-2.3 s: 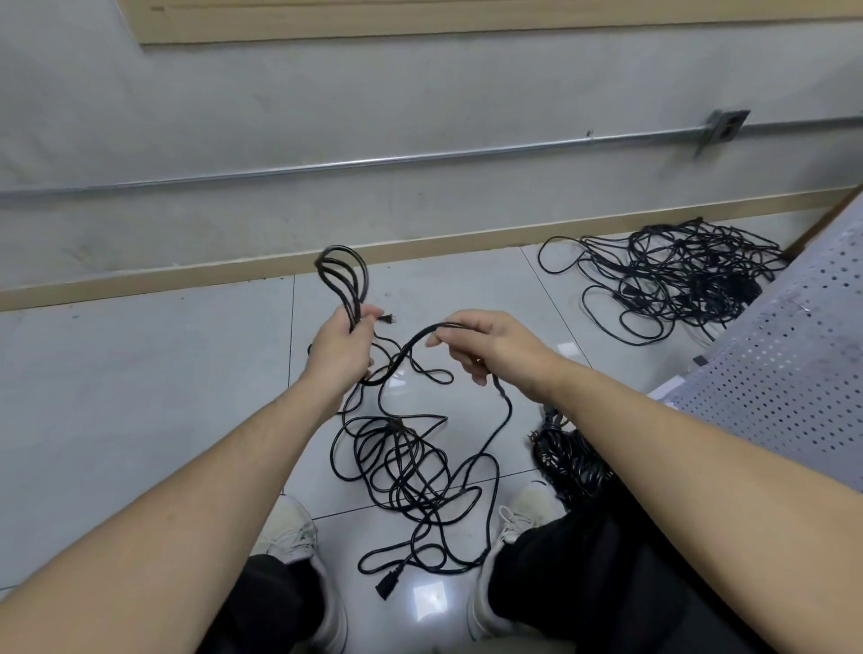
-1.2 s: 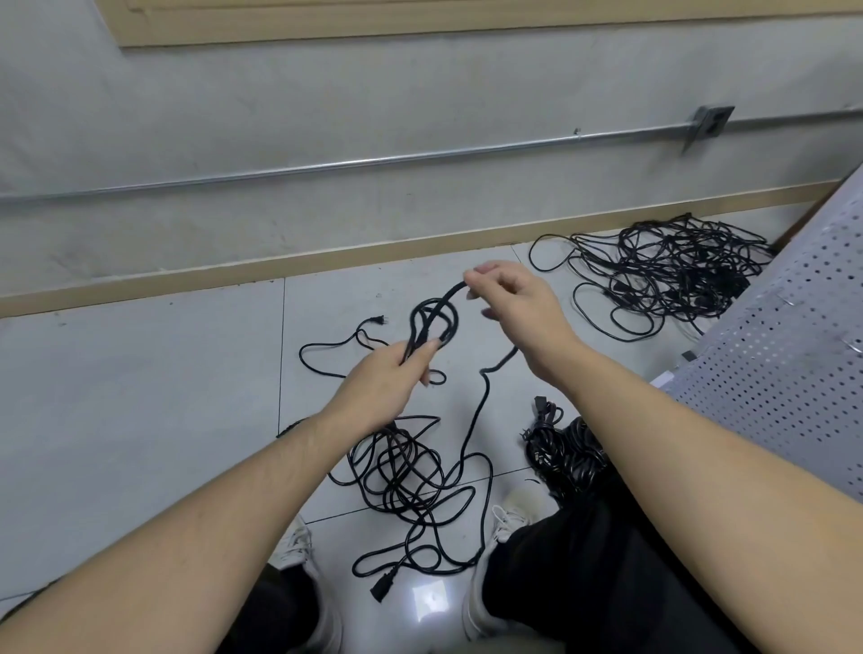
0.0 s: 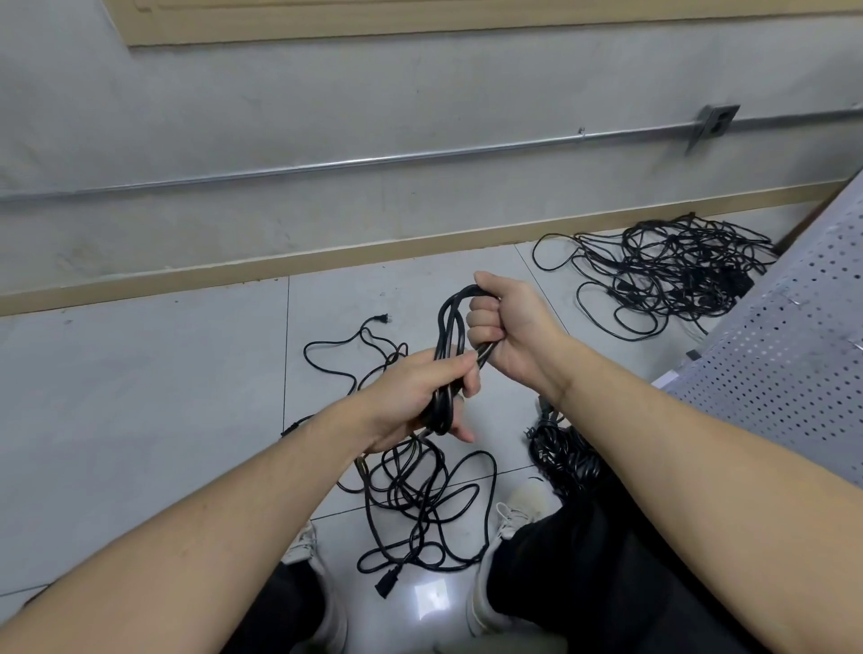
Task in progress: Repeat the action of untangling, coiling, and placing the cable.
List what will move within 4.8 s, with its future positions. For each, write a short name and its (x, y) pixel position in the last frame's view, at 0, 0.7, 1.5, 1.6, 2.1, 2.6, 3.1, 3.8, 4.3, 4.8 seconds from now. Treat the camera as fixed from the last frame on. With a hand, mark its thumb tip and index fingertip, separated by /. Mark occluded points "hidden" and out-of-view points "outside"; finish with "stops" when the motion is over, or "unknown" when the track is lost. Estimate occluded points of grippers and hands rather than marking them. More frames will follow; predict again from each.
thick black power cable: (450, 344) (344, 290) (407, 307) (410, 308) (382, 306) (434, 329) (441, 338) (426, 328) (345, 289) (368, 300)
left hand: (476, 357)/(468, 390) (366, 275)/(376, 298) (409, 295)/(424, 347) (436, 313)/(429, 350) (390, 327)/(384, 346) (445, 349)/(444, 376) (465, 365)/(453, 381) (458, 350)/(467, 362) (376, 292)/(391, 284) (390, 310)/(399, 331)
right hand: (474, 283)/(490, 294) (407, 396)/(430, 396) (423, 314)/(435, 324) (428, 311)/(441, 321) (448, 297)/(459, 320) (458, 268)/(471, 280) (469, 272)/(465, 275) (477, 291)/(448, 308) (395, 394)/(406, 406) (423, 347)/(429, 355)

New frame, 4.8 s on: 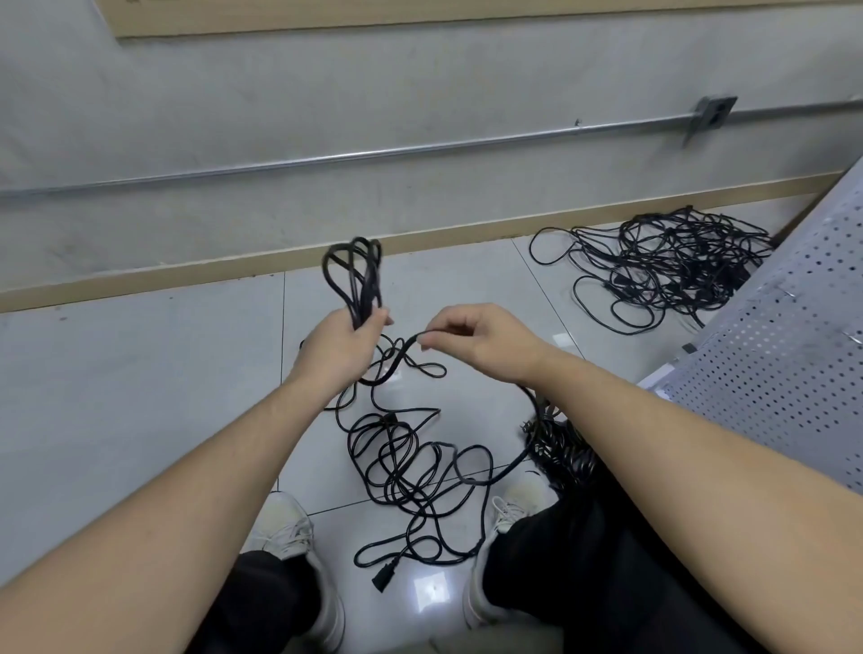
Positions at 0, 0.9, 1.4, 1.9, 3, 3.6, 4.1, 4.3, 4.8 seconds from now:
thick black power cable: (360, 294) (409, 326) (421, 323) (428, 341) (330, 295) (388, 319) (397, 335) (404, 340) (420, 335)
left hand: (382, 305)/(392, 325) (431, 328)/(399, 374) (448, 334)/(423, 372) (466, 347)/(453, 405) (363, 297)/(377, 290) (405, 296)/(405, 371) (422, 362)/(398, 373) (426, 368)/(401, 381) (450, 369)/(425, 385)
right hand: (415, 342)/(422, 350) (455, 299)/(486, 308) (447, 273)/(459, 275) (447, 273)/(468, 267) (406, 390)/(437, 399) (395, 352)/(467, 351) (438, 350)/(471, 350) (459, 292)/(507, 300) (436, 266)/(436, 302)

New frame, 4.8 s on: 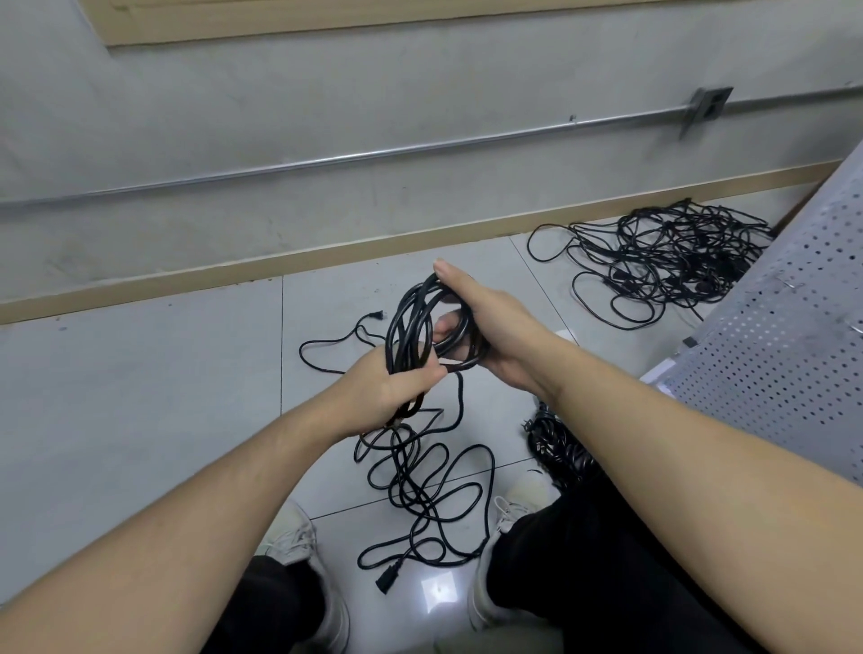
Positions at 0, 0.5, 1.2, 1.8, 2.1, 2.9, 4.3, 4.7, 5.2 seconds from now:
thick black power cable: (414, 337) (412, 331) (427, 335) (396, 310) (336, 288) (398, 317) (423, 337) (362, 275) (266, 271)
left hand: (444, 371)/(420, 388) (430, 353)/(414, 378) (452, 371)/(453, 396) (415, 312)/(414, 339) (360, 289)/(374, 298) (408, 312)/(423, 369) (462, 353)/(447, 386) (401, 275)/(412, 297) (311, 275)/(321, 295)
right hand: (428, 267)/(429, 303) (443, 249)/(467, 284) (461, 243)/(477, 274) (443, 318)/(410, 343) (404, 413)/(413, 410) (433, 323)/(437, 334) (440, 258)/(454, 268) (435, 358)/(390, 366) (419, 377)/(437, 381)

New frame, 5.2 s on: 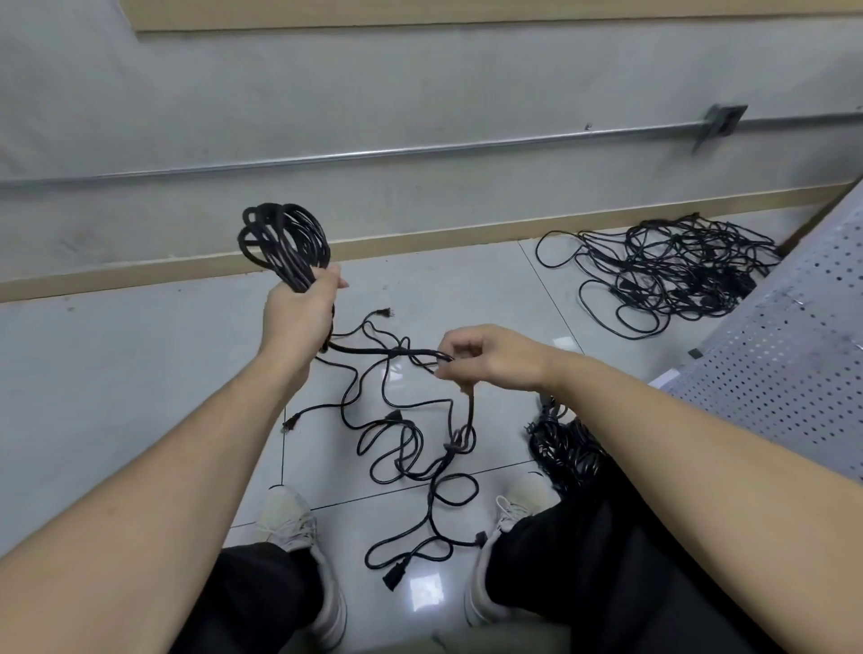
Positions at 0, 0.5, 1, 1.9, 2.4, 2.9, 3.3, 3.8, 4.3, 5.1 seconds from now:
thick black power cable: (294, 259) (408, 296) (409, 299) (423, 316) (386, 289) (323, 269) (348, 269) (365, 295) (395, 297) (426, 306)
left hand: (335, 266)/(345, 286) (437, 319)/(430, 341) (438, 308)/(414, 352) (461, 339)/(455, 340) (428, 303)/(426, 312) (354, 270)/(360, 284) (378, 268)/(385, 284) (399, 311)/(407, 318) (426, 306)/(416, 340) (461, 329)/(441, 357)
right hand: (436, 371)/(454, 376) (446, 298)/(442, 312) (455, 353)/(464, 368) (508, 245)/(482, 280) (422, 390)/(425, 393) (517, 337)/(507, 345) (416, 393)/(390, 363) (426, 285)/(427, 303) (475, 256)/(469, 289) (471, 242)/(436, 297)

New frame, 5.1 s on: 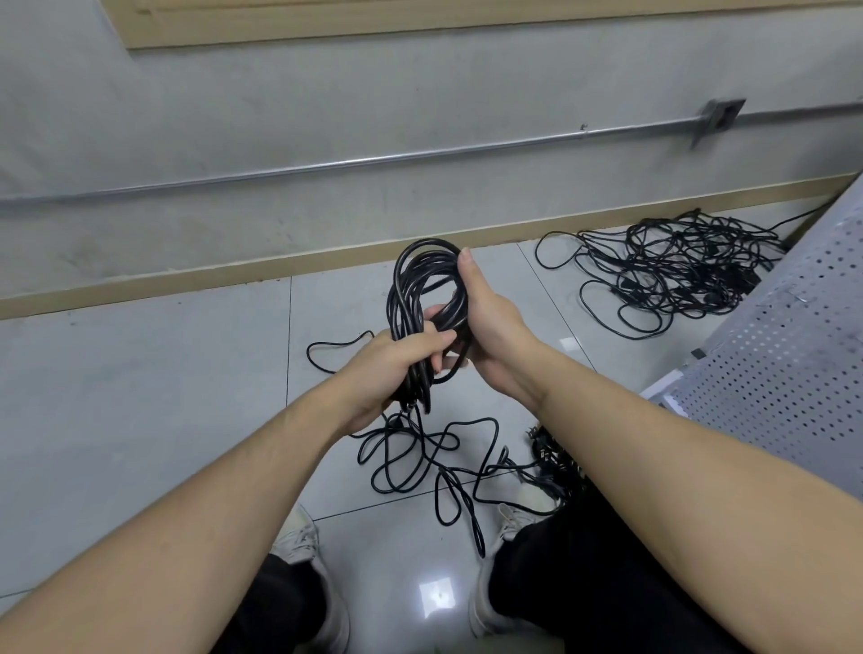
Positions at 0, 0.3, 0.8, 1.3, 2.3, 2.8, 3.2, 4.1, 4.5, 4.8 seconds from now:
thick black power cable: (415, 317) (416, 325) (418, 341) (423, 344) (339, 291) (403, 320) (403, 321) (430, 346) (399, 302) (358, 283)
left hand: (451, 339)/(431, 368) (453, 343)/(435, 377) (460, 364)/(432, 389) (458, 344)/(434, 378) (378, 305)/(378, 331) (424, 342)/(427, 373) (419, 347)/(415, 377) (455, 373)/(448, 401) (416, 324)/(416, 352) (381, 310)/(398, 310)
right hand: (459, 250)/(427, 307) (456, 254)/(429, 294) (430, 280)/(429, 285) (449, 263)/(451, 272) (418, 332)/(416, 344) (432, 303)/(472, 326) (441, 281)/(439, 289) (444, 275)/(456, 275) (441, 328)/(430, 339) (414, 396)/(440, 431)

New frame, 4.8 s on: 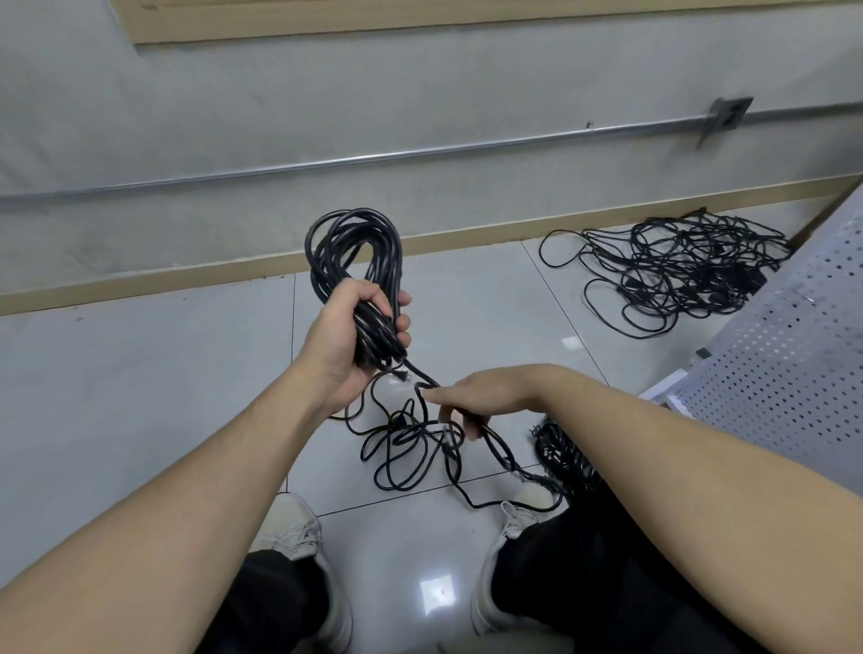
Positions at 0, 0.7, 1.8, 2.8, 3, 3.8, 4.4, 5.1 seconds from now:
thick black power cable: (364, 279) (334, 276) (421, 354) (371, 319) (391, 328) (413, 338) (426, 342) (428, 339)
left hand: (387, 306)/(404, 307) (362, 302)/(363, 310) (433, 385)/(429, 403) (382, 343)/(364, 372) (424, 350)/(404, 377) (427, 361)/(414, 389) (448, 353)/(423, 379) (449, 349)/(442, 374)
right hand: (419, 393)/(445, 428) (464, 397)/(456, 376) (444, 347)/(443, 313) (439, 306)/(437, 322) (468, 287)/(454, 300) (454, 260)/(433, 293) (461, 256)/(473, 278) (482, 250)/(456, 278)

